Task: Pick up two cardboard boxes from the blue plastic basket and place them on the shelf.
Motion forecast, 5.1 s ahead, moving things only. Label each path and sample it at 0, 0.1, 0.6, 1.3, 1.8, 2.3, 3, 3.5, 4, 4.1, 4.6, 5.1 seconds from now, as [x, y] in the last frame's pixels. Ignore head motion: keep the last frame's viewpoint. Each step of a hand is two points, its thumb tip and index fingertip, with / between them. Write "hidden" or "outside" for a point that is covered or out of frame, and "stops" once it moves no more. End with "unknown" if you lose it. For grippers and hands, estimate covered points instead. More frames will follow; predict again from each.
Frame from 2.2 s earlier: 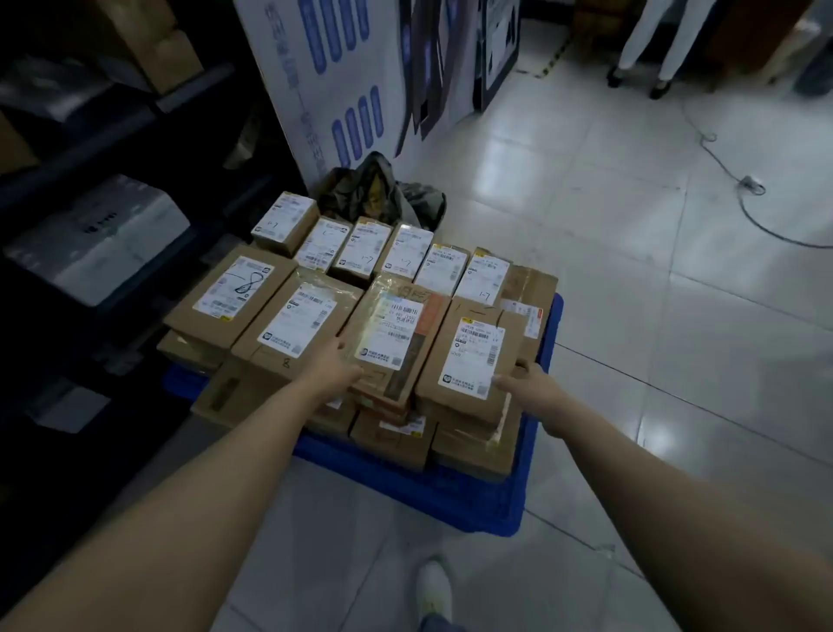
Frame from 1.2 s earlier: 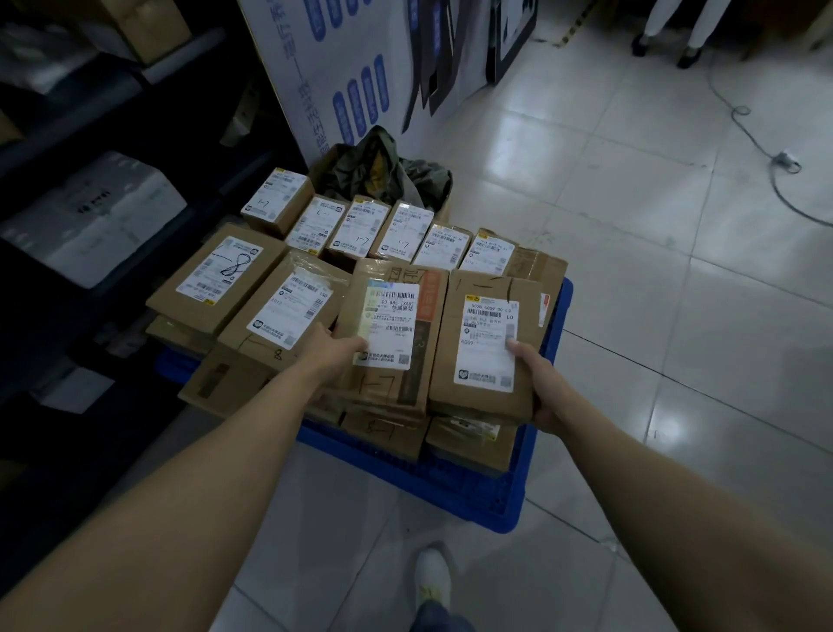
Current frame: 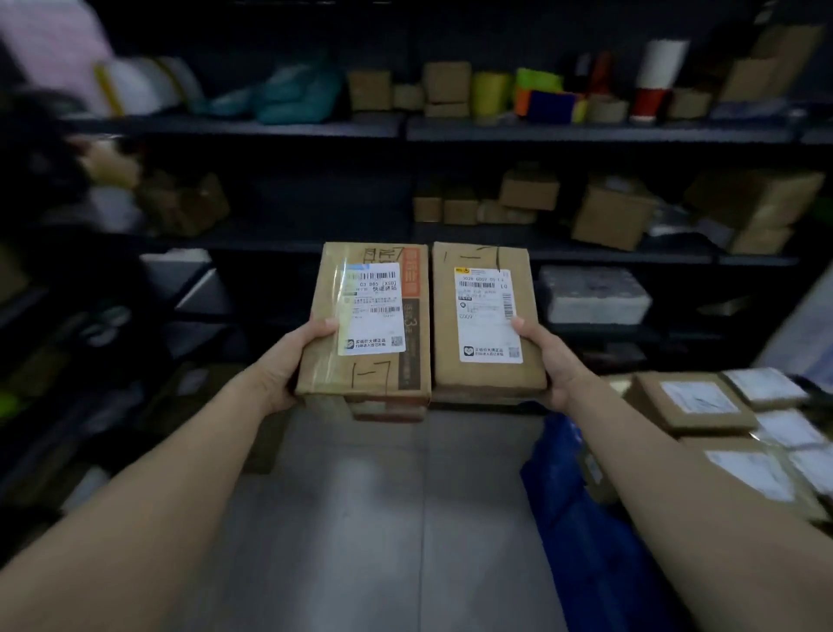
cardboard box with orange side: [367, 326] [299, 339] outside hidden hidden outside outside outside outside outside outside hidden
plain cardboard box marked 1-7: [485, 321] [422, 317] [106, 461] hidden outside outside outside outside outside outside outside hidden
left hand: [338, 324]/[351, 334] [272, 340]/[289, 347] outside unknown
right hand: [504, 321]/[503, 327] [444, 315]/[449, 315] [197, 396]/[209, 386] outside outside outside outside outside outside outside outside outside

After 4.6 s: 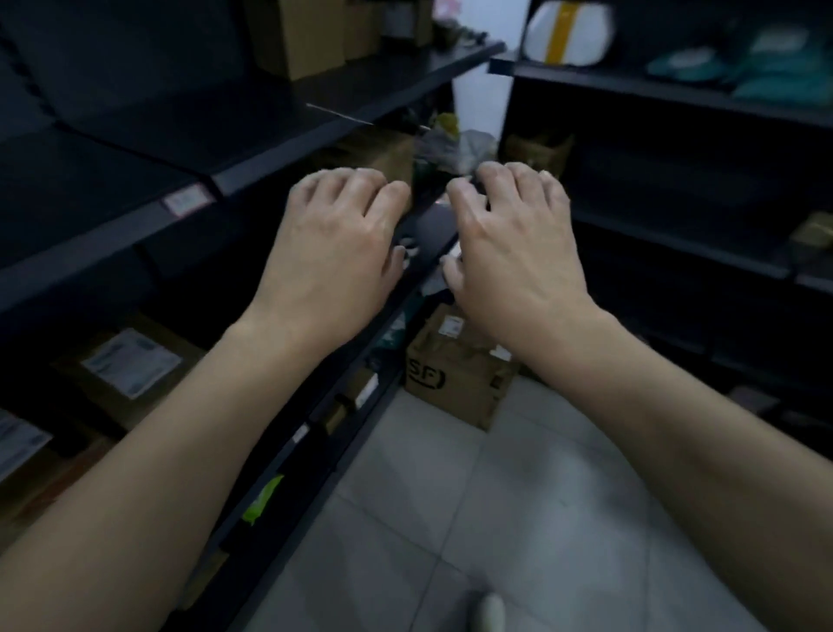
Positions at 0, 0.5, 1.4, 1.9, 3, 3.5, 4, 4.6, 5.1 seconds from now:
left hand: [392, 251]/[391, 192] outside outside outside outside outside outside outside outside/[750, 404]
right hand: [454, 256]/[465, 189] outside outside outside outside outside outside outside outside

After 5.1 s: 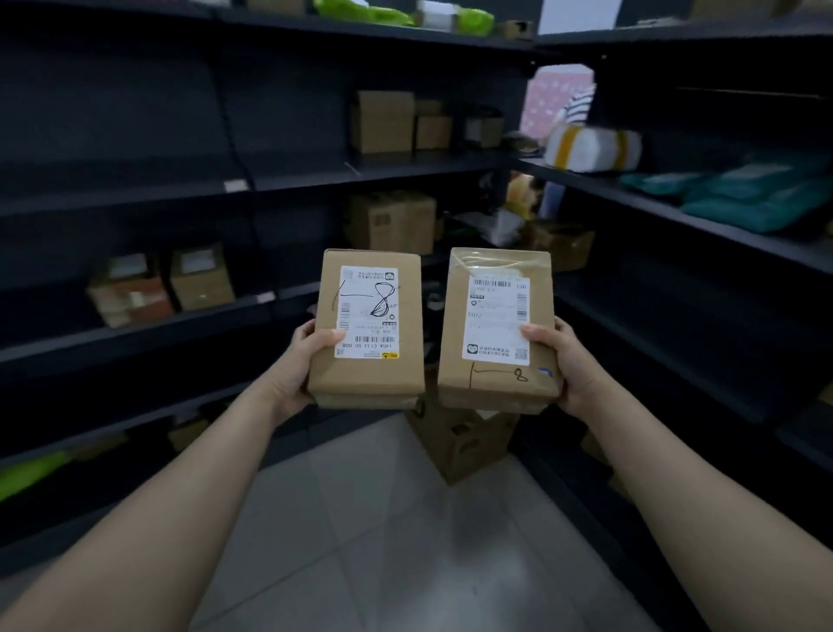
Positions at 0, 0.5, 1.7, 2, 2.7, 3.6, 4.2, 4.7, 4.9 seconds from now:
cardboard box with large 8 on label: [368, 326] [171, 324] [136, 364] [152, 364] [170, 367] [151, 317] [151, 317] hidden hidden
taped cardboard box with small 8: [498, 327] [301, 308] [206, 350] [214, 350] [222, 352] [198, 302] [198, 302] hidden hidden
left hand: [349, 333]/[335, 321] [151, 331]/[149, 331] [129, 369]/[124, 381] [144, 368]/[139, 375] [161, 371]/[161, 381] [206, 309]/[209, 303] [257, 191]/[267, 172] [365, 252]/[390, 234] [418, 329]/[458, 308]
right hand: [517, 332]/[529, 319] [315, 305]/[333, 296] [213, 349]/[219, 354] [222, 348]/[226, 352] [233, 350]/[233, 354] [224, 298]/[233, 298] [280, 187]/[295, 177] [392, 271]/[427, 260] [443, 371]/[497, 367]

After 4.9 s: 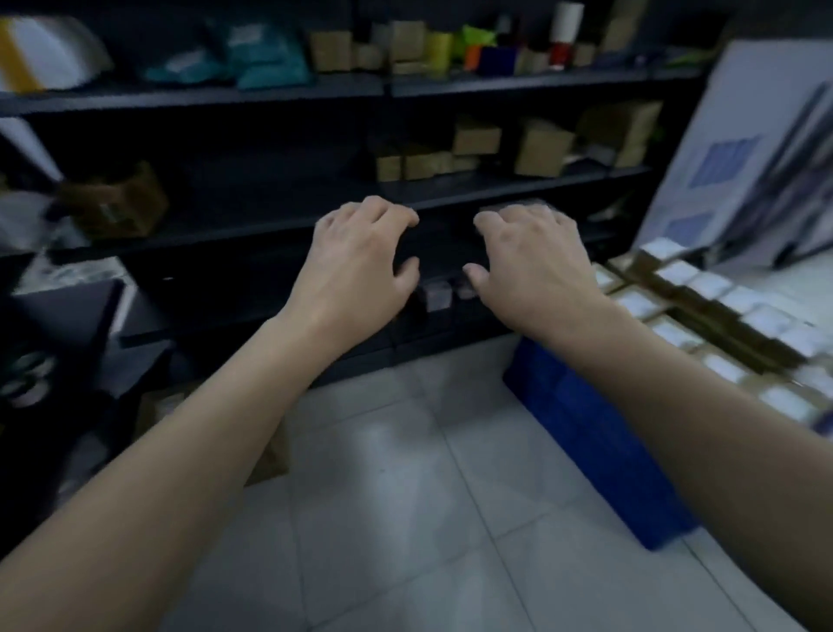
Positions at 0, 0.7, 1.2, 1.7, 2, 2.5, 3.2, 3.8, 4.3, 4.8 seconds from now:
cardboard box marked 1-8 below label: hidden [700, 382] [700, 382] [700, 382] [700, 382] [702, 386] [700, 403] [716, 373] [703, 268] [592, 202]
taped cardboard box marked 1-8 on label: hidden [749, 427] [749, 427] [749, 427] [749, 427] [755, 432] [762, 441] [790, 415] [774, 300] [626, 215]
left hand: [416, 253]/[412, 209] [783, 299]/[778, 281] [745, 324]/[742, 311] [711, 359]/[709, 351] [705, 356]/[697, 351] [713, 365]/[697, 363] [726, 377]/[695, 382] [734, 346]/[712, 349] [725, 243]/[696, 248] [615, 184]/[582, 197]
right hand: [462, 256]/[478, 217] outside [812, 369]/[830, 371] [804, 406]/[809, 409] [795, 410]/[798, 419] [787, 402]/[787, 430] [805, 419]/[814, 438] [832, 392]/[830, 411] [816, 286]/[815, 293] [682, 201]/[673, 203]

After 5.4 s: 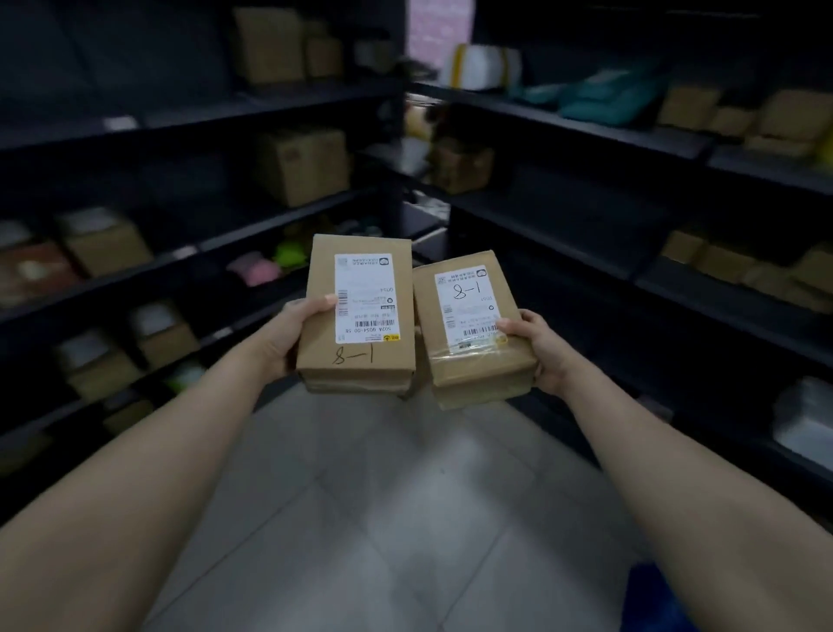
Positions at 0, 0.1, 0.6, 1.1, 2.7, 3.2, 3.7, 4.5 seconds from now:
cardboard box marked 1-8 below label: [359, 311] [283, 313] outside outside outside outside outside outside
taped cardboard box marked 1-8 on label: [472, 327] [402, 317] [132, 335] [20, 351] outside outside outside hidden
left hand: [340, 299]/[349, 307] [258, 303]/[271, 313] outside outside outside outside outside outside
right hand: [493, 324]/[504, 314] [421, 311]/[431, 301] [141, 319]/[164, 310] [20, 332]/[39, 336] outside [0, 387]/[11, 392] outside outside/[14, 183]

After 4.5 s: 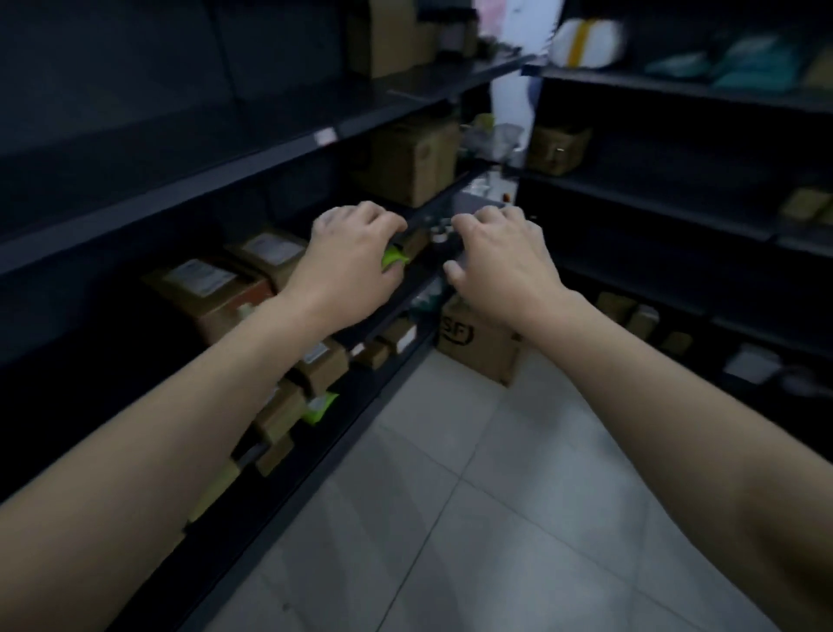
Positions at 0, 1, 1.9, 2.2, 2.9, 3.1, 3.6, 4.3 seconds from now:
left hand: [405, 257]/[404, 215] outside outside outside outside outside outside outside
right hand: [445, 256]/[457, 222] outside outside outside outside outside outside outside

